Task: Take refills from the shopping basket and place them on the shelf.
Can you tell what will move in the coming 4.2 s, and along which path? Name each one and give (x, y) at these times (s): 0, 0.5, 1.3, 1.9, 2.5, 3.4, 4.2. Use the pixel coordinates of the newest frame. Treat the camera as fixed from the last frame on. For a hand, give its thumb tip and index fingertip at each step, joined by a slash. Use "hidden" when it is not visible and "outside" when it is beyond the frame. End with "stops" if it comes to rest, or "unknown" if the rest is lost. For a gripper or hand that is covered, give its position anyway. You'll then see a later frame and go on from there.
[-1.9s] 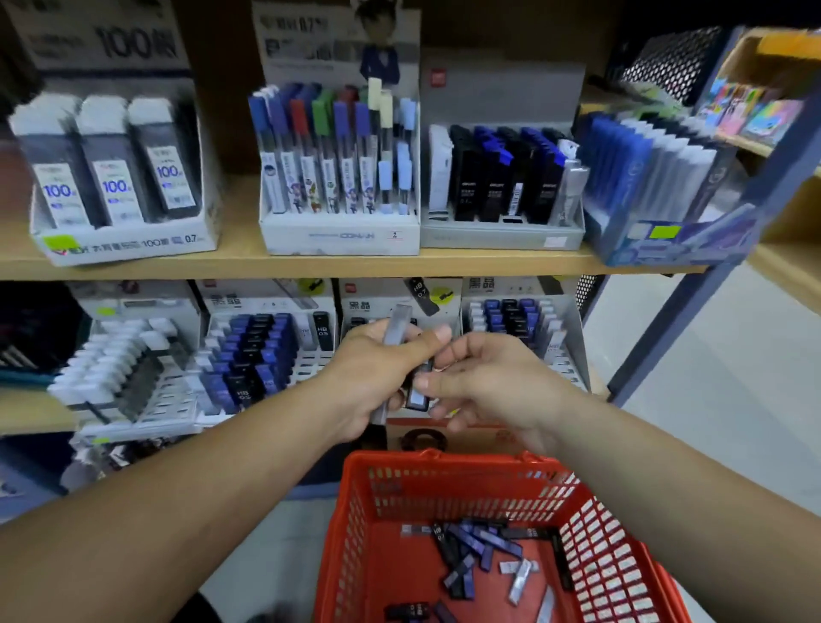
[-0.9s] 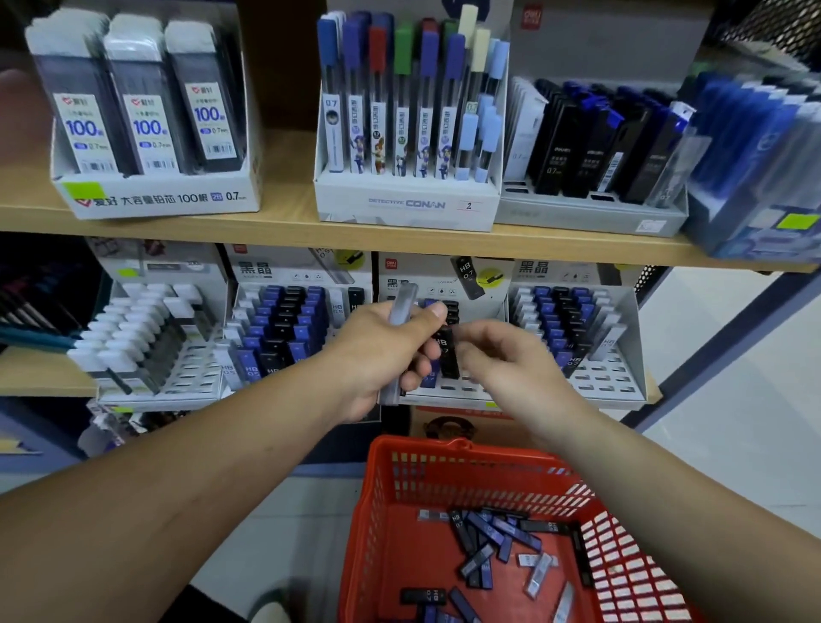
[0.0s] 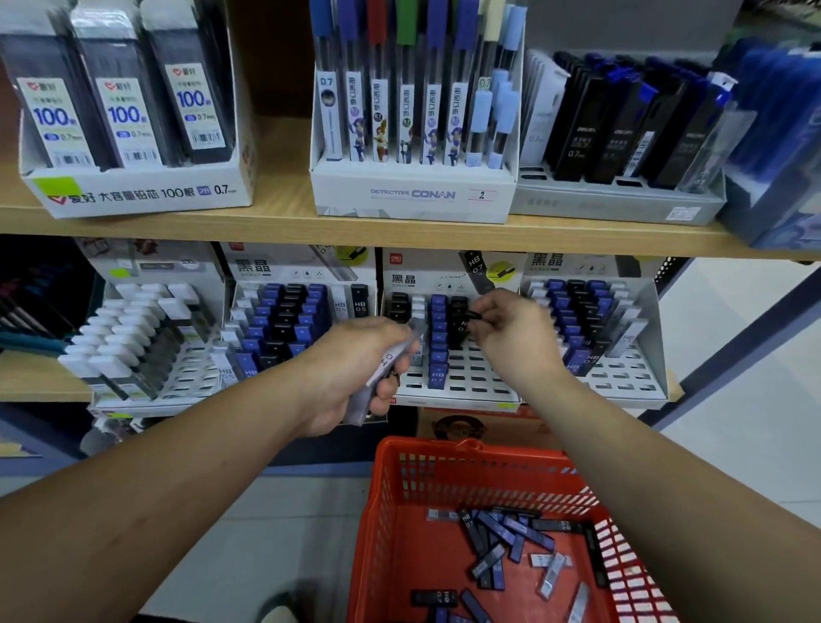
translucent grey lead refill case: (389, 362) (402, 345) (558, 370) (646, 344) (629, 339) hidden (629, 343)
translucent white lead refill case: (358, 406) (342, 402) (455, 385) (543, 384) (531, 363) (537, 372) (471, 341)
dark grey lead refill case: hidden hidden hidden (508, 401) (494, 379) (473, 347) (414, 335)
left hand: (410, 332)/(420, 354) (400, 329)/(409, 346) (481, 359)/(507, 340) (572, 376)/(573, 357) (562, 388)/(554, 361) (489, 381)/(487, 361) (407, 360)/(399, 335)
right hand: (482, 326)/(472, 317) (448, 311)/(441, 303) (557, 365)/(557, 322) (655, 336)/(663, 333) (652, 345)/(637, 334) (555, 335)/(548, 340) (487, 322)/(491, 314)

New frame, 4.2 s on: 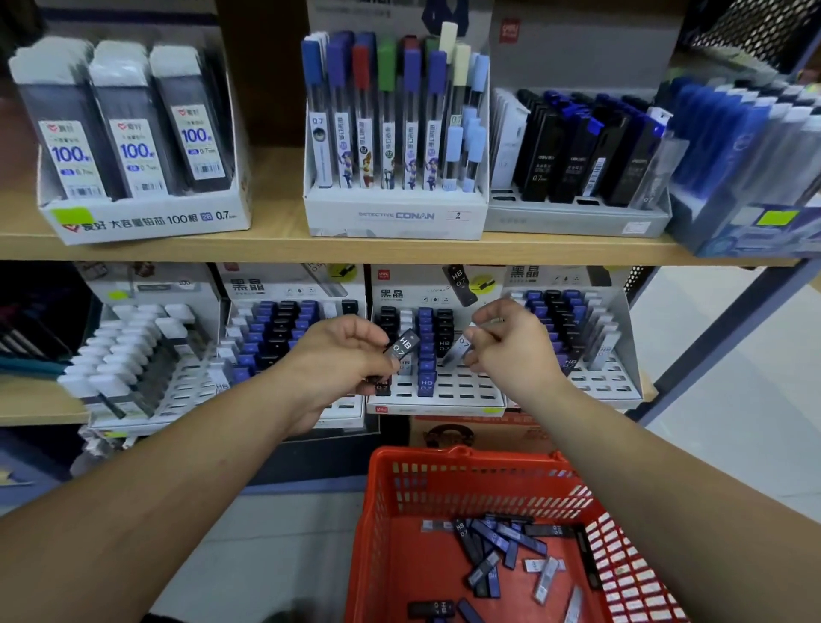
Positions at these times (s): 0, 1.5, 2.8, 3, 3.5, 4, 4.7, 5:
translucent white lead refill case: (457, 349) (406, 370) stops
dark grey lead refill case: (403, 346) (371, 335) (381, 380) stops
left hand: (397, 369)/(388, 345) (371, 341)/(367, 325) (516, 435)/(518, 419) (521, 552)/(522, 537) (475, 572)/(457, 528) (500, 581)/(463, 514) (475, 574)/(459, 537) (479, 583)/(466, 560)
right hand: (471, 331)/(474, 323) (405, 367)/(405, 369) (538, 487)/(554, 499) (574, 581)/(590, 589) (550, 543)/(560, 536) (528, 556)/(551, 536) (489, 560)/(511, 543) (503, 562)/(509, 545)

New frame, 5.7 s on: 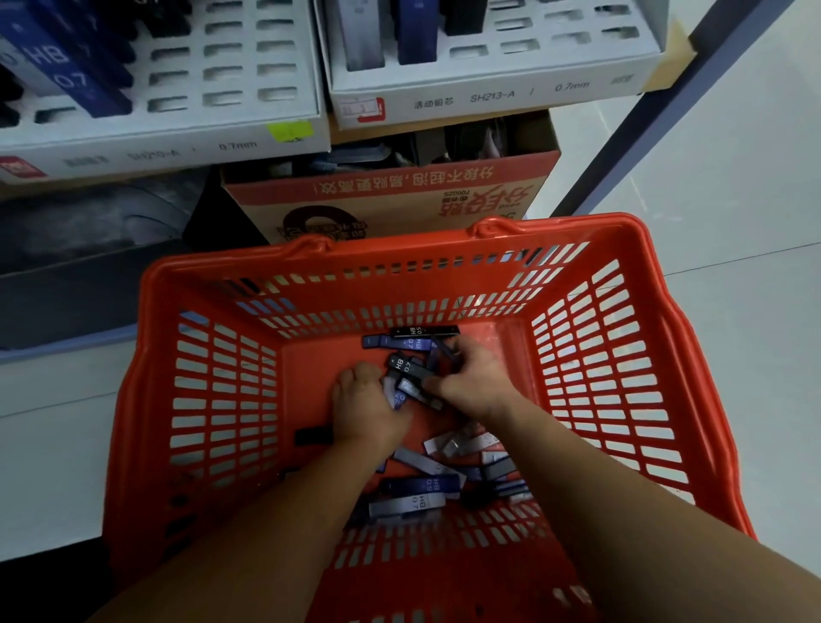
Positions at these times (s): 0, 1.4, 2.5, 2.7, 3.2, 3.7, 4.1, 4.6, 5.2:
smoky black HB 0.7 refill case: hidden (400, 381) (323, 365) (295, 355) hidden hidden hidden hidden hidden
black HB 0.5 refill case: hidden hidden (465, 436) (453, 452) hidden hidden hidden hidden (567, 219)
blue HB 0.7 refill case: hidden (451, 356) (424, 327) (415, 318) hidden hidden hidden hidden hidden
black HB 0.7 refill case: hidden hidden (329, 425) (299, 450) hidden hidden hidden hidden hidden
blue lead refill case: hidden (368, 364) (331, 370) (303, 363) hidden hidden hidden hidden outside
bunch of black and blue refill cases: hidden (458, 364) (413, 388) (409, 377) hidden hidden hidden hidden hidden
left hand: (401, 405)/(380, 380) (374, 391)/(375, 387) (338, 410)/(343, 396) (340, 417)/(329, 405) unknown
right hand: (424, 378)/(433, 356) (438, 367)/(446, 362) (409, 363)/(417, 382) (397, 348)/(407, 364) unknown

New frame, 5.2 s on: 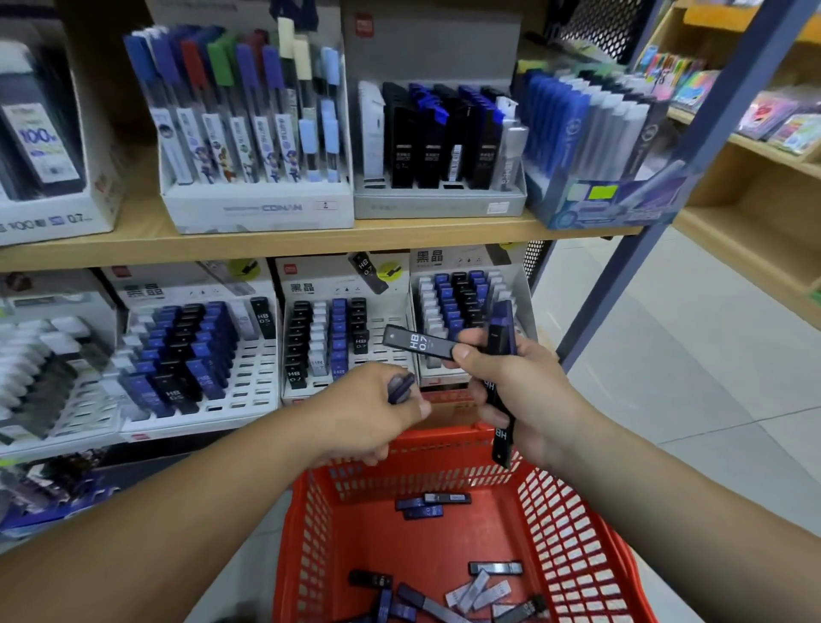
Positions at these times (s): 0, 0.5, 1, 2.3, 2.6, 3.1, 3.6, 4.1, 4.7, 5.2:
smoky black HB 0.7 refill case: (419, 343) (480, 360) (484, 339) stops
black HB 0.5 refill case: (503, 437) (549, 458) (583, 440) (518, 345) (508, 342) (482, 328) (482, 357) (450, 336) (429, 372) (457, 319)
blue HB 0.7 refill case: (502, 324) (533, 352) (568, 337) (589, 363) (571, 361) (502, 371) (499, 398) (490, 368) (518, 359) (501, 298)
blue lead refill case: (402, 388) (433, 322) (468, 317) (459, 345) (450, 341) (429, 328) (438, 344) (405, 333) (399, 352) (417, 317)
clear lead refill case: hidden (421, 322) hidden (448, 340) (438, 335) (423, 334) (408, 332) (393, 330) (401, 321) (407, 314)
bunch of black and blue refill cases: (498, 349) (525, 371) (567, 380) (575, 359) (563, 372) (531, 410) (514, 409) (541, 364) (563, 339) (540, 291)
left hand: (430, 397)/(413, 411) (469, 336)/(465, 317) (480, 329)/(478, 321) (499, 366)/(482, 362) (491, 365)/(472, 358) (468, 342)/(463, 347) (487, 375)/(468, 377) (461, 355)/(436, 348) (413, 378)/(411, 381) (444, 327)/(442, 331)
right hand: (455, 354)/(459, 343) (492, 379)/(498, 375) (550, 339)/(534, 364) (583, 308)/(561, 335) (572, 306)/(552, 356) (473, 403)/(503, 416) (491, 427)/(497, 423) (506, 389)/(497, 379) (529, 347)/(543, 336) (515, 296)/(521, 290)

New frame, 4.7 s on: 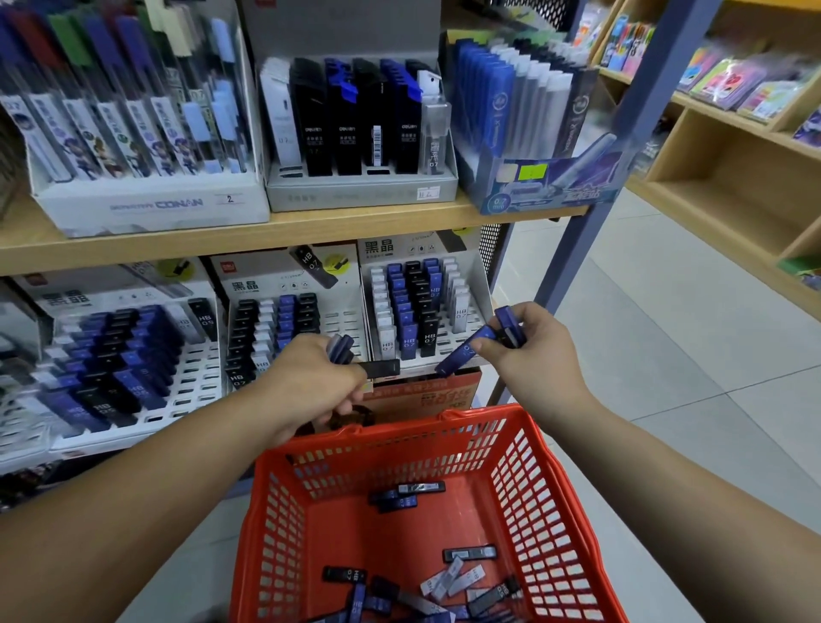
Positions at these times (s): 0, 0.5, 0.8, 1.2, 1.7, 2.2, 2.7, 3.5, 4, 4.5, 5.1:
black HB 0.5 refill case: (376, 369) (402, 313) (401, 308) (403, 309) (404, 318) (310, 343) (197, 382) (194, 373) (197, 322) (194, 324) (202, 327)
blue HB 0.7 refill case: (466, 351) (451, 287) (448, 284) (440, 291) hidden hidden hidden hidden hidden hidden hidden
black HB 0.7 refill case: hidden hidden hidden hidden hidden (206, 360) hidden hidden (58, 401) (73, 394) (104, 369)
blue lead refill case: (343, 349) (360, 312) (360, 307) (360, 308) (328, 311) (195, 356) (32, 387) (22, 377) (48, 396) (46, 411) (51, 411)
clear lead refill case: (341, 318) (349, 309) (350, 306) (349, 307) (315, 308) (173, 321) (13, 363) (3, 369) (33, 382) (28, 380) (45, 363)
bunch of black and blue refill cases: (511, 328) (490, 278) (467, 275) (457, 276) (456, 287) (372, 330) (231, 355) (206, 324) (205, 292) (191, 302) (174, 295)
left hand: (359, 376)/(357, 379) (389, 321)/(387, 325) (391, 312)/(386, 317) (391, 314)/(386, 315) (374, 319)/(376, 326) (244, 346)/(254, 328) (106, 365)/(105, 387) (64, 348)/(68, 381) (92, 410)/(79, 399) (72, 379)/(100, 374) (92, 392)/(108, 362)
right hand: (477, 337)/(490, 326) (466, 284)/(470, 278) (450, 283)/(448, 274) (444, 284)/(447, 290) (427, 298)/(419, 306) (340, 332)/(347, 360) (194, 374)/(208, 388) (185, 341)/(184, 324) (185, 307)/(191, 288) (188, 319)/(178, 314) (144, 306)/(159, 317)

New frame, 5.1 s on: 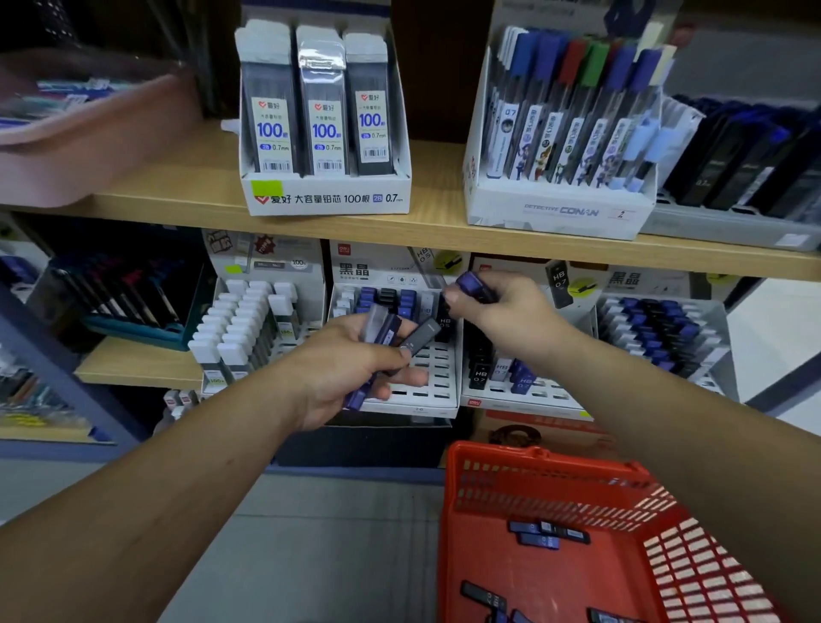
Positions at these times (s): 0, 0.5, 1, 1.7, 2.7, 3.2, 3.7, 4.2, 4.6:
black HB 0.7 refill case: (416, 340) (485, 357) (528, 334) (517, 337) (721, 420) (803, 435) (785, 417) (789, 375) (709, 360)
blue lead refill case: (371, 366) (418, 355) (458, 373) (473, 380) (637, 384) (724, 346) (706, 353) hidden hidden
clear lead refill case: (375, 324) (421, 308) (471, 323) (460, 331) (587, 327) (707, 333) (698, 336) (701, 361) (644, 357)
bunch of black and blue refill cases: (476, 288) (517, 352) (560, 363) (561, 372) (736, 461) (810, 446) (809, 417) (800, 389) (723, 373)
left hand: (407, 358)/(416, 335) (453, 318)/(460, 330) (493, 336)/(506, 342) (479, 346)/(485, 339) (618, 355)/(626, 341) (716, 331)/(723, 331) (695, 338)/(712, 345) (697, 390)/(714, 381) (630, 363)/(630, 331)
right hand: (450, 292)/(454, 304) (489, 377)/(490, 373) (530, 355)/(512, 349) (515, 357)/(506, 365) (676, 403)/(681, 432) (781, 394)/(771, 403) (787, 411)/(752, 389) (755, 370)/(742, 355) (678, 352)/(690, 374)

